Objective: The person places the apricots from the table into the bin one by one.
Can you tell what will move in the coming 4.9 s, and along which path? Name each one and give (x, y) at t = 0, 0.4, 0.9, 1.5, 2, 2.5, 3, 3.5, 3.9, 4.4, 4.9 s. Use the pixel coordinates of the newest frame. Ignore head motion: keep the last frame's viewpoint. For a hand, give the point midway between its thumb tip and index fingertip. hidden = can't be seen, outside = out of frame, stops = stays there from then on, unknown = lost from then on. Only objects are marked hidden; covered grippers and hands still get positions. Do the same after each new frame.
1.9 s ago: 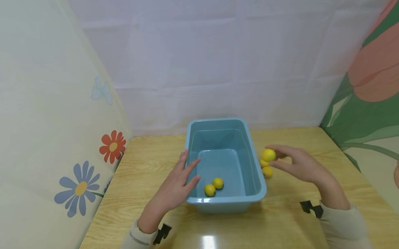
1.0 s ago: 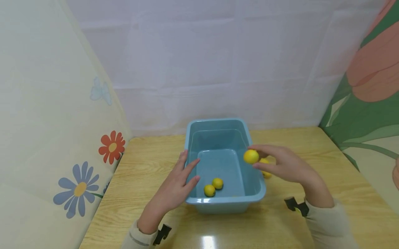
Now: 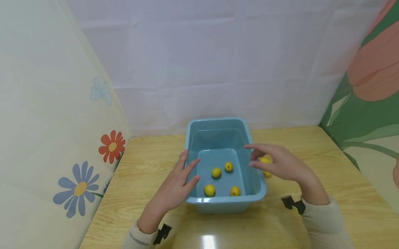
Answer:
right hand: (240, 157) (248, 153) (255, 149) (260, 150) (262, 153) (263, 157) (260, 158) stops

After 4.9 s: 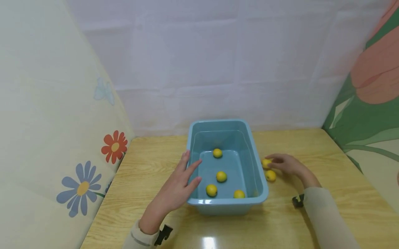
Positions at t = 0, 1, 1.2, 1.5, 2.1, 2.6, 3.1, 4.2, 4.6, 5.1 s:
small yellow apricot: (267, 163) (268, 157) (268, 155) (269, 151) (268, 148) (266, 148) (260, 151) (249, 156) (228, 155) (228, 155)
right hand: (260, 161) (261, 156) (262, 154) (262, 151) (262, 147) (260, 147) (253, 151) (244, 157) (242, 157) (248, 154)

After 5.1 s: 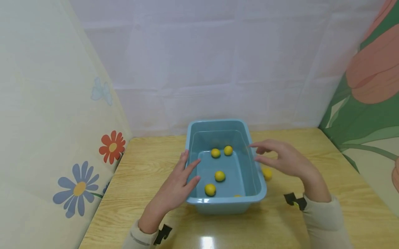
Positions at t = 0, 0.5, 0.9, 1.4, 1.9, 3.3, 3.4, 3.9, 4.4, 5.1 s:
small yellow apricot: (267, 174) (267, 174) (267, 174) (267, 174) (267, 174) (267, 173) (267, 173) (267, 173) (268, 170) (270, 164)
right hand: (246, 154) (255, 151) (259, 154) (262, 158) (263, 163) (261, 173) (260, 173) (260, 174) (261, 172) (264, 165)

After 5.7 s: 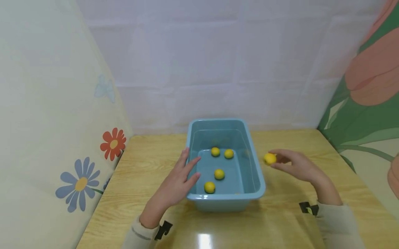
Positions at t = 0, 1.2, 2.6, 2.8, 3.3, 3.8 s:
small yellow apricot: (270, 158) (260, 151) (243, 157) (241, 160) (206, 182) (206, 182)
right hand: (264, 159) (253, 152) (236, 158) (236, 158) (238, 156) (241, 154)

